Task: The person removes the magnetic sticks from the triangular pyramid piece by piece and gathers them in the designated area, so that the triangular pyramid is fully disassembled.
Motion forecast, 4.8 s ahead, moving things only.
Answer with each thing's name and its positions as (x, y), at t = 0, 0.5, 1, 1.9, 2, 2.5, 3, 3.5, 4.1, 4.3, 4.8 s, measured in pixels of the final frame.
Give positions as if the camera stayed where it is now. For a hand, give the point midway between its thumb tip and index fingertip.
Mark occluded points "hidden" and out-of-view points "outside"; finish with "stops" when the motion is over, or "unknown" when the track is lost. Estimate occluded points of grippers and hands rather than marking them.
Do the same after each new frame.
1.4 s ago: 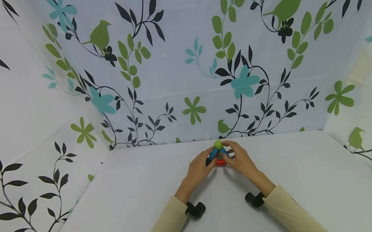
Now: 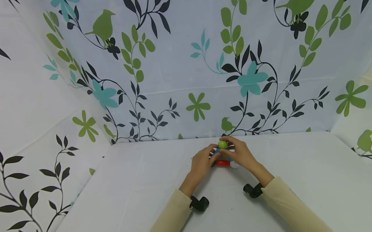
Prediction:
green magnetic ball: (223, 145) (223, 145) (230, 141) (244, 147) (244, 149) stops
light blue magnetic stick: (216, 152) (216, 152) (217, 151) (217, 152) (217, 152) (217, 152) (215, 152) (208, 151) (204, 152) stops
light blue magnetic stick: (230, 157) (230, 158) (232, 155) (239, 156) stops
red magnetic stick: hidden hidden (224, 147) (233, 148) stops
left hand: (217, 150) (217, 150) (216, 151) (216, 151) (216, 151) (215, 152) (214, 151) (208, 148) (204, 151) stops
right hand: (217, 146) (218, 145) (225, 141) (239, 145) (239, 147) (238, 148) (227, 161) (226, 163) (227, 163) (227, 163) (234, 151)

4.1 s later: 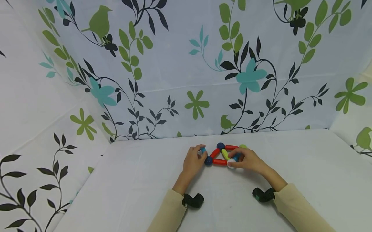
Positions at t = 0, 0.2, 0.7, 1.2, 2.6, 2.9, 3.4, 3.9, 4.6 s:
green magnetic ball: (243, 147) (243, 147) (243, 148) (243, 148) (236, 158) (233, 160) (233, 160) (234, 159) (230, 163)
light blue magnetic stick: (203, 150) (201, 152) (202, 152) hidden (196, 152) (195, 150) stops
light blue magnetic stick: (237, 157) (237, 157) (237, 157) (238, 156) (229, 164) (224, 165) (223, 166) (223, 168) (220, 172)
red magnetic stick: (231, 148) (231, 148) (231, 148) (232, 147) (225, 155) (223, 155) (223, 155) (223, 155) (222, 160)
red magnetic stick: (220, 162) (220, 162) (220, 162) (221, 162) hidden hidden hidden hidden (194, 162)
red magnetic stick: (215, 153) (215, 153) (215, 153) (215, 153) hidden (201, 155) (201, 155) (201, 155) (196, 156)
lime green magnetic stick: (225, 154) (225, 154) (225, 154) (225, 154) (216, 161) hidden hidden hidden hidden
white magnetic ball: (231, 164) (231, 163) (232, 164) (232, 164) (219, 172) hidden hidden hidden hidden
navy magnetic ball: (220, 146) (220, 146) (220, 146) (221, 146) (215, 149) (213, 150) (213, 150) (213, 150) hidden
navy magnetic ball: (208, 160) (208, 160) (208, 160) hidden (195, 160) (193, 159) (193, 159) (193, 159) (189, 158)
left hand: (203, 149) (203, 151) (204, 149) (214, 150) (222, 160) (222, 164) (222, 166) (222, 165) (219, 159)
right hand: (226, 160) (226, 160) (233, 149) (237, 148) (229, 157) (227, 161) (228, 161) (227, 159) (223, 163)

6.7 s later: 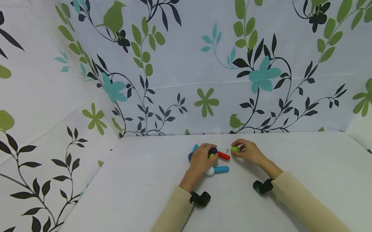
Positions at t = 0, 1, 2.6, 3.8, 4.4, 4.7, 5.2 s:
green magnetic ball: (235, 150) (233, 150) (223, 147) stops
right hand: (228, 149) (227, 149) (216, 155) (217, 156) (217, 158) (220, 158) (227, 157)

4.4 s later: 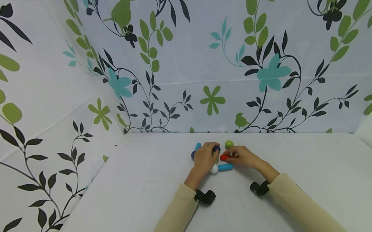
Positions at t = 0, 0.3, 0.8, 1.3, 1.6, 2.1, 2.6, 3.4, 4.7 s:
red magnetic stick: (226, 158) (228, 157) (236, 156) (241, 153) (241, 150) (244, 146) stops
right hand: (222, 157) (225, 157) (232, 156) (236, 152) (237, 150) (239, 146) (239, 145) (238, 148) (220, 166)

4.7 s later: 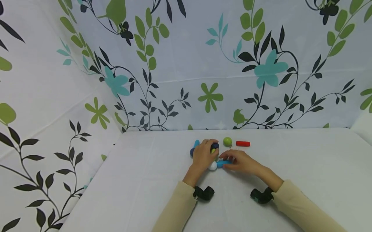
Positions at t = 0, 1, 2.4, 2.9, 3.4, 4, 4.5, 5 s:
light blue magnetic stick: (196, 144) (196, 144) (196, 144) (196, 144) (196, 144) hidden hidden (207, 146)
light blue magnetic stick: (223, 164) (226, 163) (244, 151) stops
red magnetic stick: hidden hidden hidden hidden hidden hidden (206, 162) (204, 169)
red magnetic stick: hidden hidden hidden hidden hidden (208, 148) (208, 148) (210, 156)
lime green magnetic stick: (214, 152) (213, 152) (214, 152) (214, 152) (214, 152) (214, 155) (213, 156) (213, 167)
white magnetic ball: (213, 166) (213, 166) (213, 166) (213, 166) (213, 166) (213, 166) (211, 166) (206, 176)
navy magnetic ball: (215, 146) (215, 146) (215, 146) (215, 146) (215, 146) (216, 146) (215, 147) (220, 158)
left hand: (214, 145) (214, 145) (214, 145) (214, 145) (214, 145) (210, 143) (207, 148) (211, 157)
right hand: (219, 163) (221, 163) (240, 152) (240, 152) (240, 151) (236, 148) (229, 153) (223, 159)

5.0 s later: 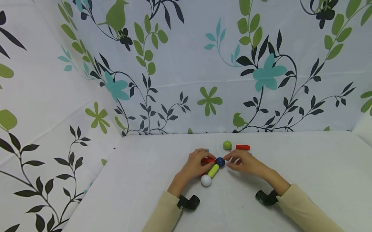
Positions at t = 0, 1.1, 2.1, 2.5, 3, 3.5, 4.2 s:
navy magnetic ball: (220, 162) (223, 168) (223, 168) (225, 168) (226, 161) (228, 155) (228, 155)
left hand: (211, 161) (209, 160) (214, 172) (213, 175) stops
right hand: (223, 163) (219, 168) (218, 169) (219, 169) (221, 162) (223, 156) (223, 155)

